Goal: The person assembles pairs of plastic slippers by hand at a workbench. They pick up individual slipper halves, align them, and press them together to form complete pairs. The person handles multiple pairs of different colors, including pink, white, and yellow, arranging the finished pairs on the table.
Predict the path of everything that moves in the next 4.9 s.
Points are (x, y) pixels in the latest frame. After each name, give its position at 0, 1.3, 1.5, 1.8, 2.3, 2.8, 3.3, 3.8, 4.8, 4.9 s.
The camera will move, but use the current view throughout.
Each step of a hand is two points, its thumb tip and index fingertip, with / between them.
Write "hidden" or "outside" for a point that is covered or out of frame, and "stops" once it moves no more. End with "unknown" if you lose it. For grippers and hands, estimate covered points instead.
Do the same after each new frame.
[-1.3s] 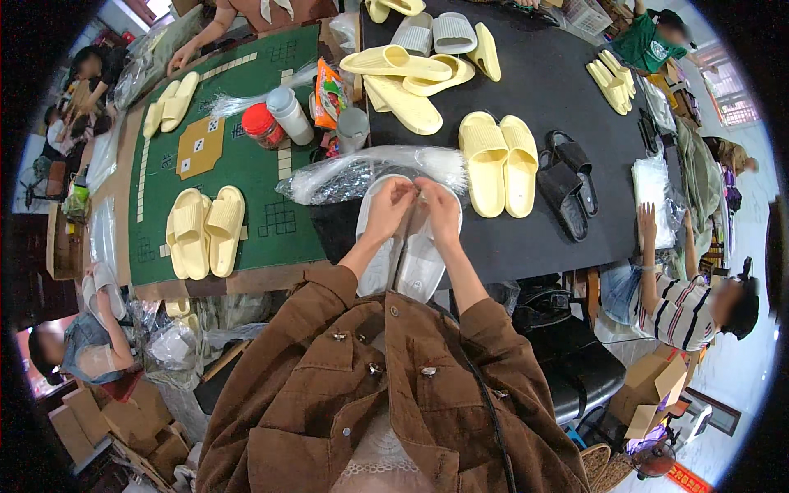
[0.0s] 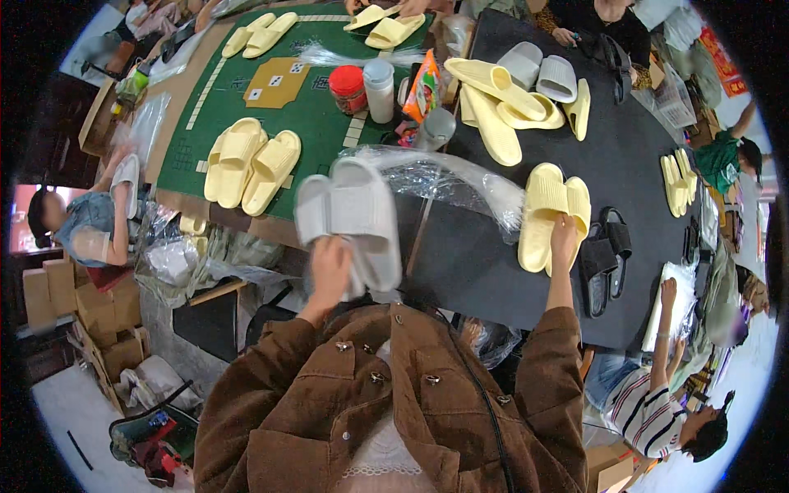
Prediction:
light gray slipper: (318, 222) (222, 160) stops
light gray slipper: (366, 222) (241, 175) stops
yellow slipper: (541, 216) (450, 258) (449, 257) (453, 256) (428, 253) (436, 250) (438, 248) (434, 244) stops
yellow slipper: (572, 224) (487, 288) (485, 285) (503, 277) (473, 263) stops
black slipper: (597, 269) (597, 269) (597, 269) (597, 269) (597, 269) (596, 263) (542, 263) (511, 272) (488, 288) (488, 288)
black slipper: (618, 249) (618, 249) (618, 249) (618, 249) (618, 249) (618, 249) (602, 255) (569, 253) (529, 272) (529, 271)
left hand: (348, 249)/(342, 243) (279, 186)/(278, 168) (356, 218)/(365, 205) (410, 238)/(418, 208) (437, 269)/(465, 252) (443, 252)/(477, 252) (435, 287)/(458, 266) (444, 283)/(464, 258) (442, 275)/(454, 259) (442, 275)/(455, 259)
right hand: (560, 215)/(561, 216) (461, 279)/(470, 274) (458, 277)/(466, 273) (461, 289)/(471, 283) (502, 288)/(496, 284) (601, 279)/(600, 278) (542, 273)/(541, 282) (539, 285)/(543, 283) (519, 305)/(524, 277) (514, 308)/(521, 278)

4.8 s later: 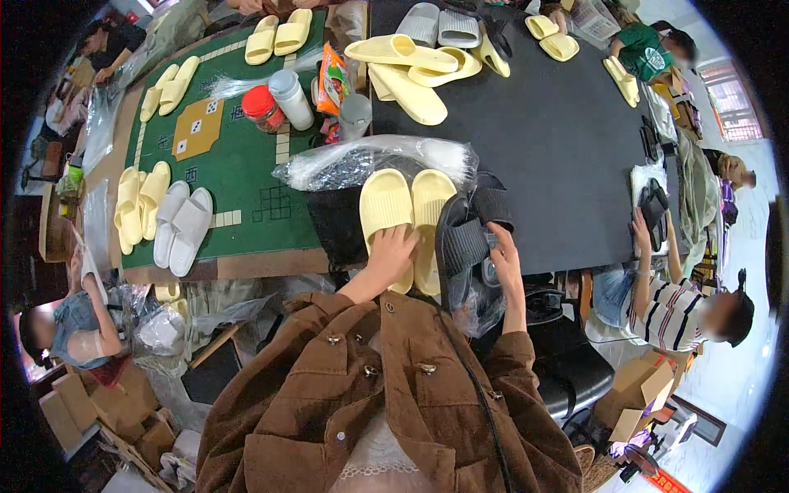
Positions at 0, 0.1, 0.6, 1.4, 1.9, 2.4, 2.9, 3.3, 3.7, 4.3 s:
black slipper: (459, 249) (458, 249) (475, 223) stops
black slipper: (492, 219) (492, 218) (507, 197) (505, 212) stops
thin clear plastic tie: hidden hidden hidden (419, 171) (401, 185) (405, 191) (397, 191) (404, 182) (420, 204) hidden
left hand: (409, 253)/(415, 233) (408, 252)/(415, 233) (409, 253)/(417, 233) (399, 257)/(406, 241) (393, 189)/(393, 183) (401, 193)/(398, 191) (388, 185)/(385, 185) (376, 179)/(372, 167) (396, 220)/(413, 211) (378, 230)/(380, 227)
right hand: (494, 254)/(490, 226) (491, 259)/(487, 228) (502, 228)/(505, 208) (418, 180)/(419, 178) (409, 186)/(411, 182) (410, 192)/(413, 189) (404, 202)/(407, 196) (422, 183)/(420, 176) (443, 178)/(431, 178) (479, 201)/(488, 187)

